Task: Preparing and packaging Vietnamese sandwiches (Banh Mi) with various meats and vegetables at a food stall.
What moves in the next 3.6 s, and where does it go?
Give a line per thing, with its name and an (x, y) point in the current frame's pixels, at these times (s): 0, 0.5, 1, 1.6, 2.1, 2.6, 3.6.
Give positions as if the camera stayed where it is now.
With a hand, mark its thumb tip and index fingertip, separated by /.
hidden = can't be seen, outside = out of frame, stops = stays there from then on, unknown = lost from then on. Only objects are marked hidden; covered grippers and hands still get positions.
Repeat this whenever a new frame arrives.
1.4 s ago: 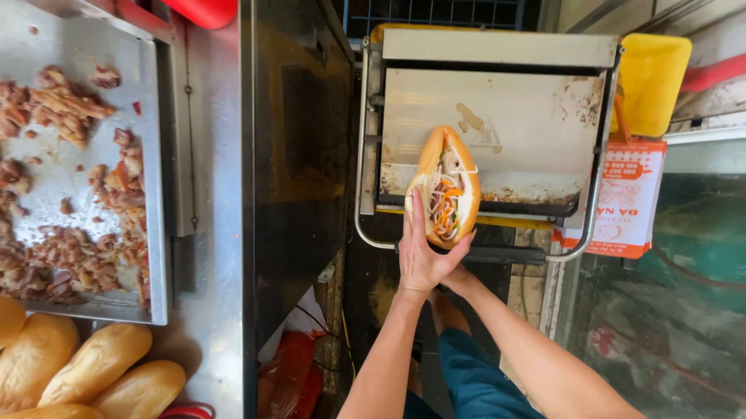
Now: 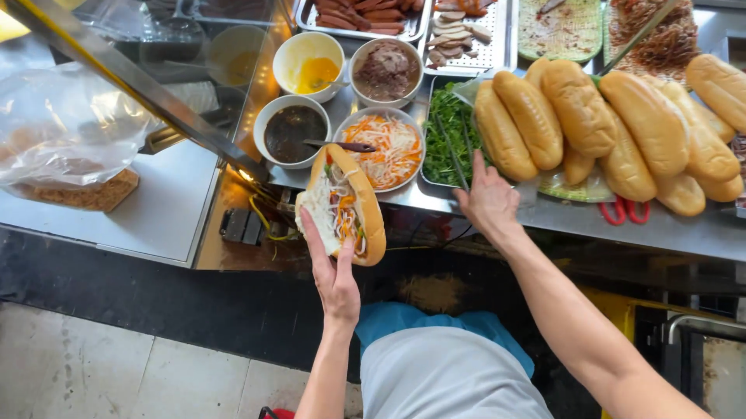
filled banh mi sandwich: (343, 204) (303, 176) (271, 190) (252, 183) (258, 163) (241, 108) (250, 166)
metal tongs: (458, 151) (454, 144) (439, 149) stops
metal sauce ladle with brown handle: (326, 144) (326, 144) (308, 123) (276, 82) (273, 70) (293, 97) (253, 95)
left hand: (353, 241)/(303, 208) (307, 211)/(269, 174) (281, 224)/(237, 191) (262, 221)/(226, 184) (265, 204)/(233, 164) (252, 156)/(217, 115) (252, 208)/(219, 165)
right hand: (457, 194)/(478, 152) (471, 171)/(484, 154) (342, 124)/(353, 119) (336, 76)/(339, 72) (361, 58)/(363, 56) (409, 88)/(406, 83) (332, 125)/(330, 112)

